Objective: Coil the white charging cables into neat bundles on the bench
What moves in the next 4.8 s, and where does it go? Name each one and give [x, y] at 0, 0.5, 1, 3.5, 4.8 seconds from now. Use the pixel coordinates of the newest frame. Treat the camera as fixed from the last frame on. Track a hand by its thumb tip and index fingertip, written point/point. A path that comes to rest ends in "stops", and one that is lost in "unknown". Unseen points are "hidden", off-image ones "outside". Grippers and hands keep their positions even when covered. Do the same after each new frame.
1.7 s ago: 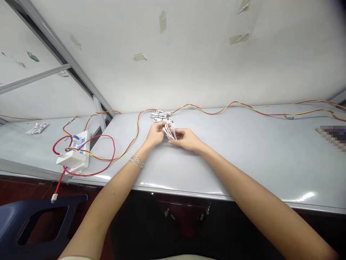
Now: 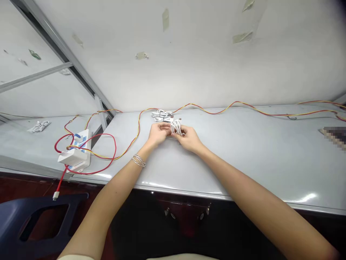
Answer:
coiled white charging cable: [176, 127] [174, 128] [182, 125] [170, 129] [168, 131]
left hand: [172, 132]/[173, 127] [168, 128]/[168, 125] [171, 125]/[168, 122] [176, 124]/[175, 127] [173, 127]/[169, 130]
right hand: [172, 134]/[171, 133] [174, 134]/[172, 133] [175, 128]/[175, 129] [178, 130]/[174, 125] [180, 125]/[176, 124]

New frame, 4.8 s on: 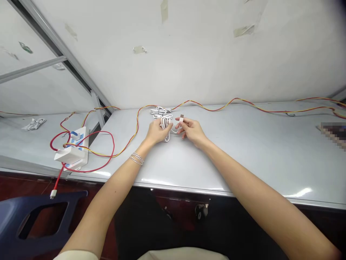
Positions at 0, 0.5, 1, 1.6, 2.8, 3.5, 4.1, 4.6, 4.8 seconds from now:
right hand: [179, 122]/[175, 121] [179, 120]/[178, 122] [177, 125]/[178, 129] [176, 126]/[175, 130] [172, 128]/[173, 130] [172, 130]/[172, 131] [171, 130]/[172, 130] [172, 128]/[172, 130] [172, 128]/[173, 130]

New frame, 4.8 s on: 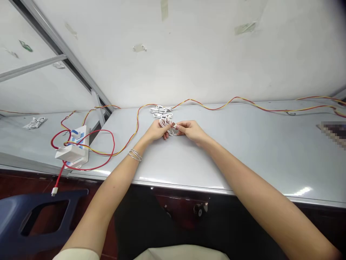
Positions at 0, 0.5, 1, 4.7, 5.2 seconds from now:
coiled white charging cable: [168, 126] [169, 126] [170, 126] [174, 124] [176, 122]
right hand: [173, 126]/[173, 128] [173, 124]/[176, 128] [173, 125]/[176, 128] [170, 134]/[180, 135] [171, 131]/[180, 133]

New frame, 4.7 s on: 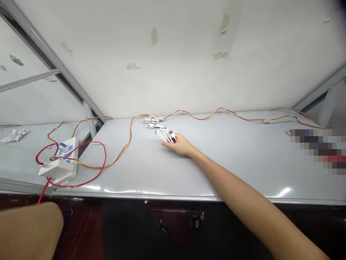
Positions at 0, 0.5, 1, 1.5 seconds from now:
coiled white charging cable: [166, 135] [168, 133] [167, 134] [158, 133]
right hand: [162, 145]/[171, 145] [163, 142]/[172, 144] [164, 143]/[166, 144] [166, 138]/[165, 135]

